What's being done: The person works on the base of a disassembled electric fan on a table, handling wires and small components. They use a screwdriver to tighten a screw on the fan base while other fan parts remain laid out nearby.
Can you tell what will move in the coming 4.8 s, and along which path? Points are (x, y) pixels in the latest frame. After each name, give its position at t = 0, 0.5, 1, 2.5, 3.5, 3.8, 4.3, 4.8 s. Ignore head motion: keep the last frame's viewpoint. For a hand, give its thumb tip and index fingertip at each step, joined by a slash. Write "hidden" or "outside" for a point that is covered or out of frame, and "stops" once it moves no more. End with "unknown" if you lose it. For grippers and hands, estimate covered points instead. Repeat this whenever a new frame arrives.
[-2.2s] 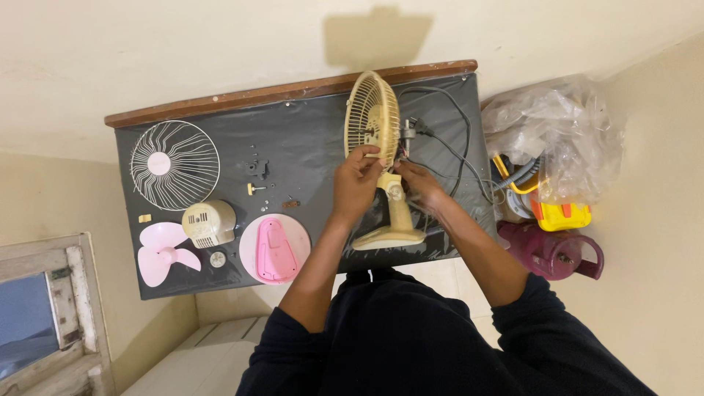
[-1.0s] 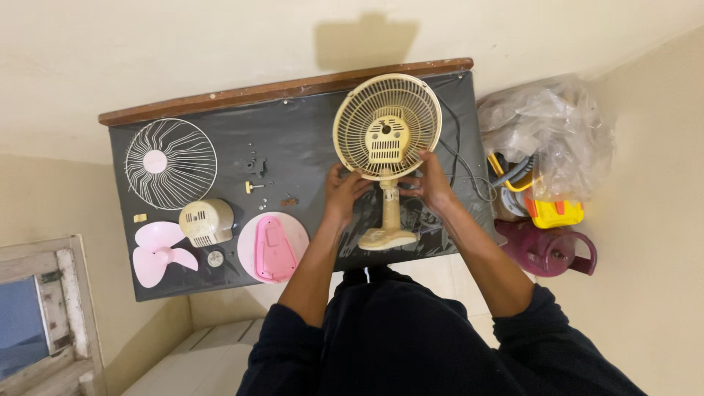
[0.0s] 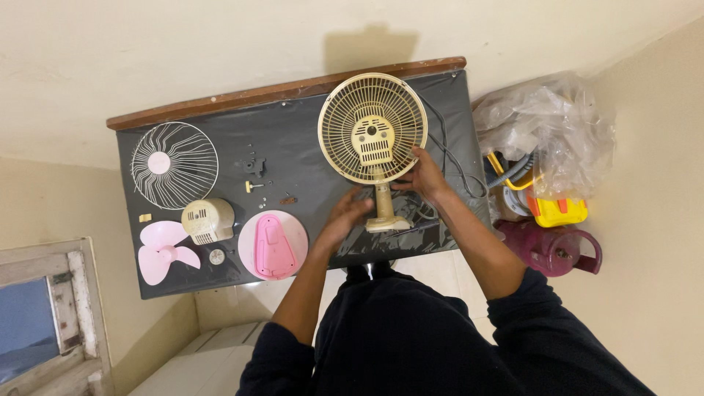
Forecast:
left hand: (369, 203)/(359, 189) (386, 232)/(385, 217) (394, 231)/(389, 215) (347, 181)/(331, 164) (343, 202)/(321, 183) (331, 229)/(311, 208) (281, 259)/(261, 235) (212, 287)/(195, 263)
right hand: (415, 148)/(396, 150) (415, 146)/(401, 148) (414, 149)/(406, 145) (413, 153)/(407, 147) (422, 172)/(428, 154) (414, 201)/(425, 176) (357, 232)/(372, 203) (290, 256)/(307, 229)

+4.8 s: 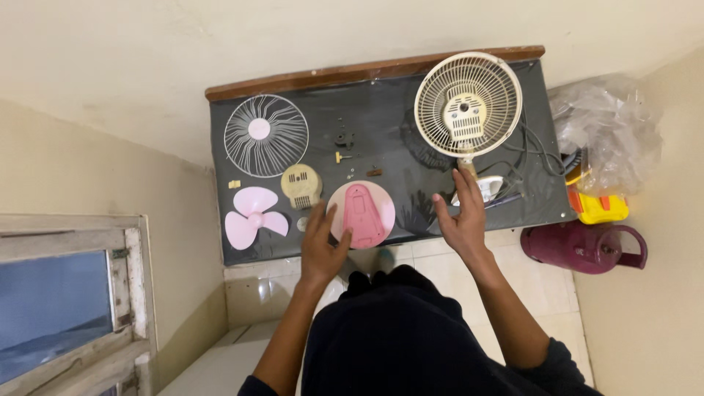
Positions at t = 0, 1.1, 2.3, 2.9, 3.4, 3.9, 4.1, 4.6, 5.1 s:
left hand: (350, 229)/(333, 205) (305, 244)/(285, 226) (217, 246)/(204, 226) (223, 265)/(208, 249) (301, 301)/(286, 285) (334, 307)/(326, 285) (330, 305)/(322, 282) (338, 296)/(331, 275) (391, 296)/(381, 274)
right hand: (436, 196)/(455, 170) (408, 206)/(422, 178) (347, 208)/(361, 182) (374, 215)/(381, 191) (384, 267)/(384, 245) (365, 286)/(368, 264) (367, 286)/(370, 265) (377, 277)/(382, 254) (430, 278)/(437, 253)

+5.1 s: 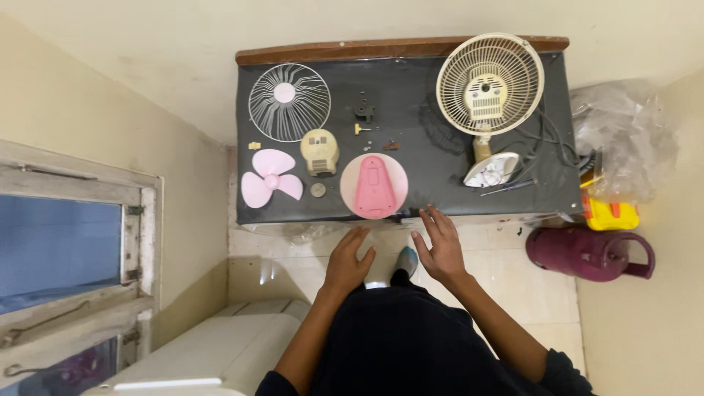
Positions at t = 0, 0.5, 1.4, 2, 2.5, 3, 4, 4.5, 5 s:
left hand: (373, 249)/(367, 227) (438, 229)/(421, 200) (473, 133)/(444, 112) (467, 114)/(463, 107) (468, 115)/(462, 105) (466, 116)/(462, 106) (542, 113)/(533, 98) (519, 108)/(516, 100) (503, 117)/(508, 107)
right hand: (414, 234)/(423, 211) (507, 213)/(524, 190) (550, 118)/(568, 101) (543, 106)/(536, 95) (546, 103)/(536, 96) (550, 98)/(552, 82) (549, 81)/(515, 99) (538, 81)/(521, 84) (539, 98)/(547, 72)

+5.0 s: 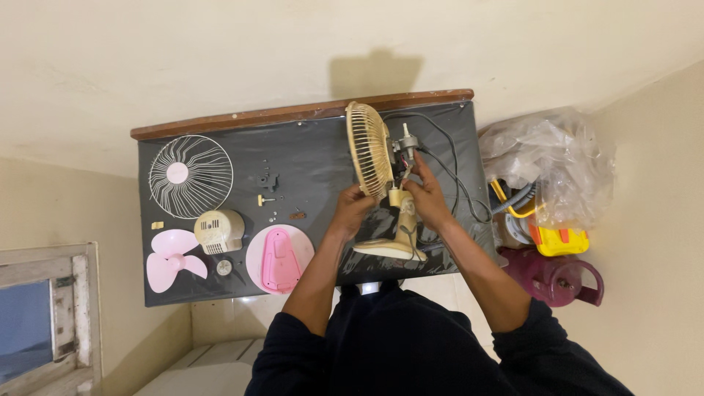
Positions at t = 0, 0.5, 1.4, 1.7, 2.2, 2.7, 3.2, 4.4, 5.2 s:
cream table fan body with rear grille and stand: (384, 176) (367, 179) (367, 181) (363, 181) (362, 177) (361, 173) (361, 170) (360, 178) (363, 187)
left hand: (376, 200)/(380, 189) (356, 198)/(355, 191) (350, 190)/(332, 187) (348, 186)/(335, 187) (347, 182)/(339, 176) (347, 180)/(337, 171) (343, 181)/(322, 177) (370, 256)/(339, 208) (364, 235)/(364, 237)
right hand: (404, 182)/(414, 152) (384, 192)/(383, 158) (382, 217)/(386, 211) (371, 215)/(384, 210) (361, 207)/(376, 202) (358, 204)/(374, 193) (371, 185)/(382, 181) (396, 211)/(391, 204) (388, 224)/(383, 221)

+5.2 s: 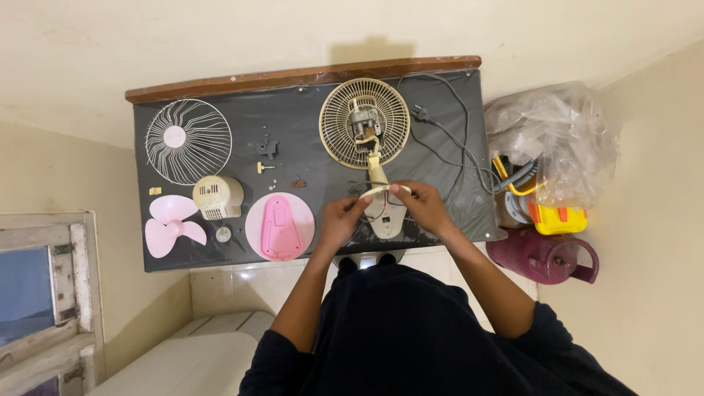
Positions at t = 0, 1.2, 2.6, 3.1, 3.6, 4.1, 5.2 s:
left hand: (369, 199)/(369, 204) (350, 164)/(365, 180) (369, 174)/(365, 159) (358, 178)/(361, 169) (359, 174)/(359, 163) stops
right hand: (394, 189)/(388, 187) (412, 177)/(400, 176) (410, 175)/(399, 174) (411, 175)/(406, 168) (385, 178)/(391, 163) (385, 166)/(388, 160) (380, 183)/(375, 180)

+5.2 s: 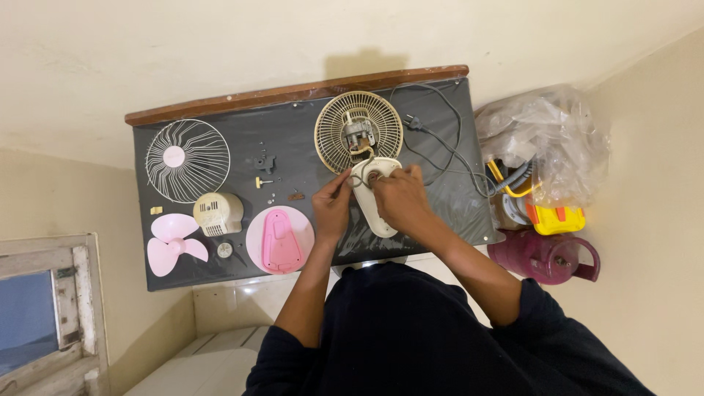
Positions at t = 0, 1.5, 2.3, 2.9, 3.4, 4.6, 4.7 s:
right hand: (377, 189)/(372, 187) (390, 191)/(394, 186) (383, 189)/(377, 185) (353, 190)/(357, 183) (378, 188)/(372, 183) (375, 191)/(373, 184) (376, 195)/(375, 188)

